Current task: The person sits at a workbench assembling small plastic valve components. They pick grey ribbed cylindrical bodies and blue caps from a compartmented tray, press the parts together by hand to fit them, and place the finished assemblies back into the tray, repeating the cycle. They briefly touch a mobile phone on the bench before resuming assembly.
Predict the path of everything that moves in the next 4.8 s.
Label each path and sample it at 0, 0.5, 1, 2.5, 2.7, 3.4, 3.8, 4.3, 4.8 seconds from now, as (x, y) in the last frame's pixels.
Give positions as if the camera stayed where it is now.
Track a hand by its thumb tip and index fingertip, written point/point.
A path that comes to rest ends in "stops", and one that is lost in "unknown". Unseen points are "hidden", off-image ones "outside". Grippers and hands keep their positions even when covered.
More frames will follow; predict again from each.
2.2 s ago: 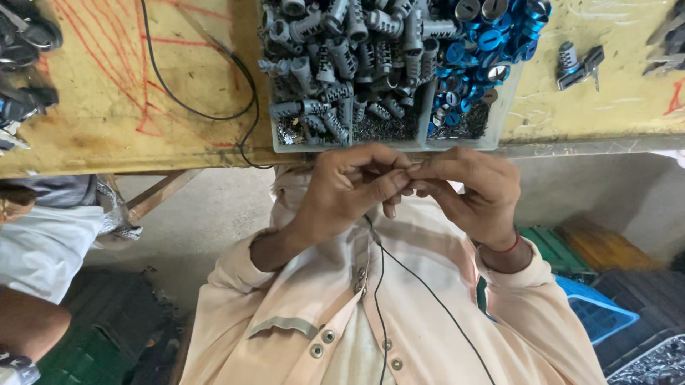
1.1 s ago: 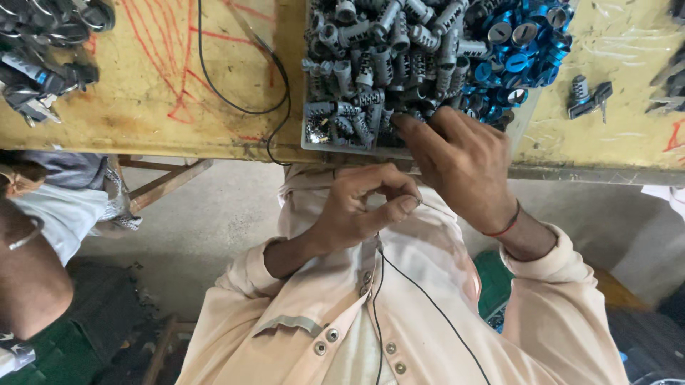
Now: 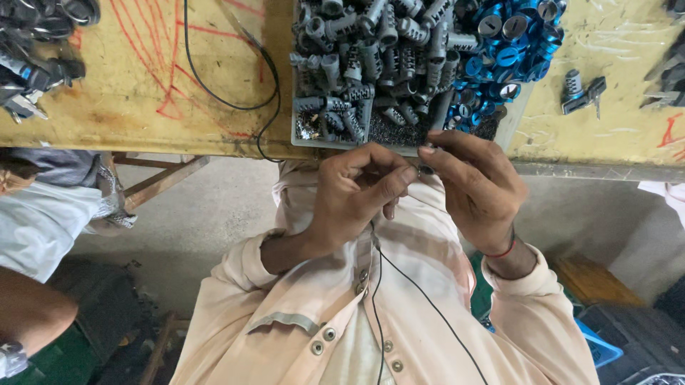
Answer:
grey ribbed cylinder: (427, 153) (428, 158) (415, 184) (429, 171) (426, 169) (421, 178) (413, 183) (416, 174) hidden
blue slotted cap: hidden hidden hidden (439, 168) (440, 169) (430, 178) (423, 184) (427, 175) (438, 176)
black keys with grey lock cylinder: (581, 93) (581, 93) (581, 93) (581, 93) (581, 93) (581, 93) (578, 86) (568, 96) (528, 137)
left hand: (407, 175)/(407, 176) (407, 173)/(404, 172) (411, 191)/(412, 174) (416, 184)/(418, 177) (412, 183)/(415, 175) (419, 184)/(434, 156) (420, 197)/(428, 171) (421, 187)/(432, 160) (421, 181)/(438, 156)
right hand: (432, 160)/(430, 152) (439, 164)/(423, 156) (422, 201)/(427, 172) (449, 173)/(441, 156) (446, 181)/(442, 156) (425, 182)/(430, 146) (588, 114)/(598, 92) (565, 126)/(582, 107) (513, 170)/(537, 157)

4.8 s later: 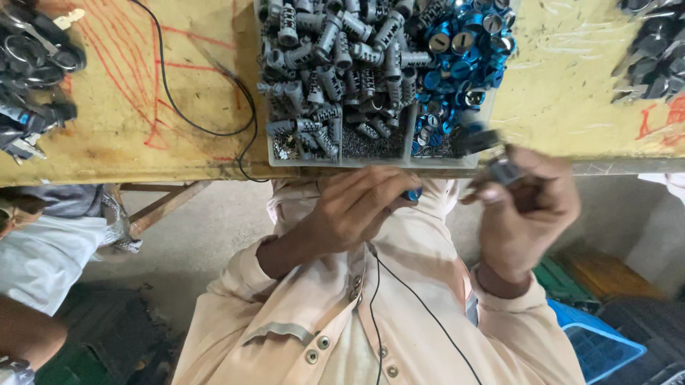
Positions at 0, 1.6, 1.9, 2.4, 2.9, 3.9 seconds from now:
left hand: (399, 199)/(408, 177) outside (295, 163)/(285, 150) (274, 164)/(276, 156) (296, 170)/(291, 160) (385, 184)/(394, 168)
right hand: (488, 184)/(511, 170) (489, 162)/(492, 154) (410, 162)/(414, 156) (397, 148)/(402, 145) (390, 145)/(391, 136) (416, 167)/(414, 161)

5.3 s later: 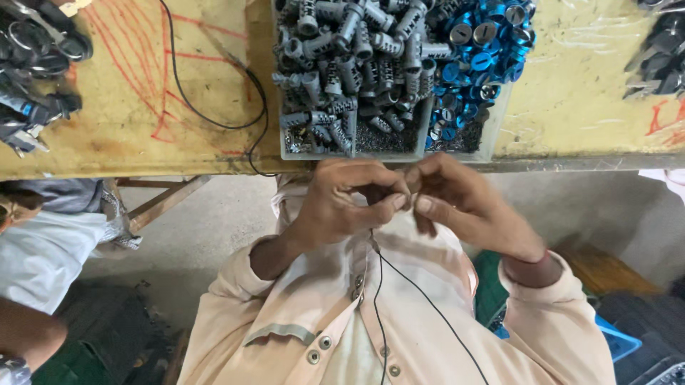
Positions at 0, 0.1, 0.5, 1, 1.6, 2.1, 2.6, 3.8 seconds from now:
left hand: (398, 199)/(401, 193) (397, 189)/(398, 182) (403, 191)/(405, 183) (412, 192)/(412, 183) (425, 174)/(430, 164) (420, 184)/(422, 170) (408, 194)/(413, 178) (246, 58)/(224, 62)
right hand: (419, 205)/(411, 186) (461, 160)/(465, 156) (474, 149)/(487, 140) (474, 146)/(483, 135) (447, 165)/(463, 163) (434, 176)/(445, 171) (428, 182)/(431, 177) (449, 179)/(454, 171)

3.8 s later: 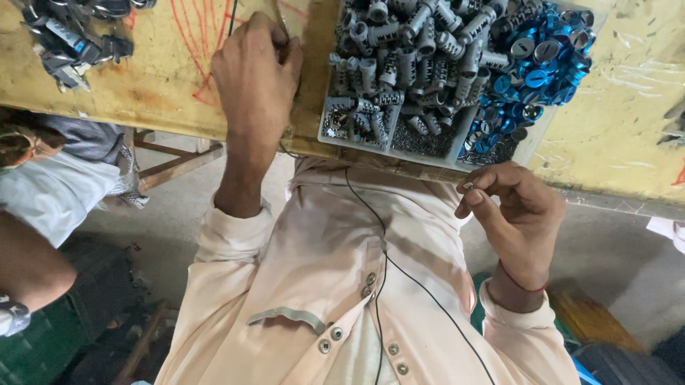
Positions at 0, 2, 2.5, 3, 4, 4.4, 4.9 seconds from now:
thin black cable: (233, 16) (233, 16) (233, 16) (233, 16) (181, 33) (177, 41) (201, 47)
thin metal tool: (280, 19) hidden hidden hidden (265, 11) (282, 14) (291, 16)
tiny metal shutter piece: (469, 186) (456, 165) stops
right hand: (471, 193)/(477, 186) (458, 172)/(465, 167) (458, 173)/(466, 168) (459, 172)/(465, 167) (465, 174)/(474, 168) stops

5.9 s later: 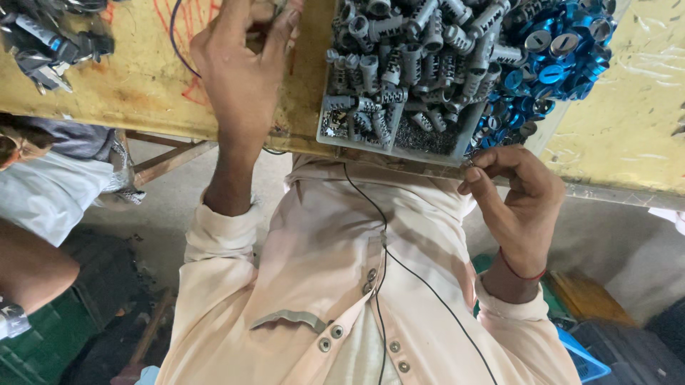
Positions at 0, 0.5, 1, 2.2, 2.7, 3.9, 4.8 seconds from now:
thin black cable: (180, 56) (176, 58) (175, 58) (160, 37) (181, 41) (237, 89) (237, 89)
tiny metal shutter piece: (468, 163) (469, 163) (469, 163) (470, 160) (471, 162) (474, 166) (440, 198)
left hand: (292, 9)/(276, 12) (285, 11)/(267, 7) (285, 17)/(267, 8) (284, 9)/(264, 1) (275, 12)/(264, 1) (313, 131)/(315, 110) (431, 201)/(442, 191)
right hand: (472, 170)/(479, 165) (470, 171)/(479, 166) (471, 170)/(479, 165) (471, 167)/(482, 161) (475, 169)/(483, 163) (476, 173)/(483, 170) (442, 201)/(456, 194)

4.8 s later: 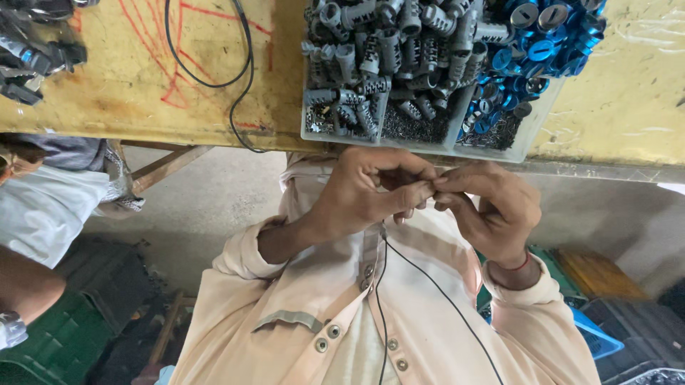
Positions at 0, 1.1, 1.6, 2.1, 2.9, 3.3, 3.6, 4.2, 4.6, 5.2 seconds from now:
grey ribbed cylinder: hidden hidden (440, 172) (437, 170) (433, 183) (437, 187) (440, 184) (444, 180) (448, 177) (441, 180)
blue slotted cap: hidden hidden hidden hidden hidden hidden hidden hidden (484, 176) (447, 177)
left hand: (425, 191)/(436, 179) (421, 187)/(425, 178) (422, 179)/(417, 175) (422, 178)/(412, 178) (422, 184)/(407, 188) (424, 188)/(410, 189) (424, 184)/(412, 187) (422, 204)/(432, 191) (424, 196)/(434, 188) (427, 195)/(426, 187)
right hand: (437, 189)/(450, 181) (431, 132)/(438, 115) (436, 175)/(443, 154) (452, 167)/(443, 157) (436, 182)/(440, 167) (450, 183)/(447, 173) (453, 183)/(451, 173) (530, 108)/(537, 99) (503, 171)/(495, 162) (458, 176)/(468, 172)

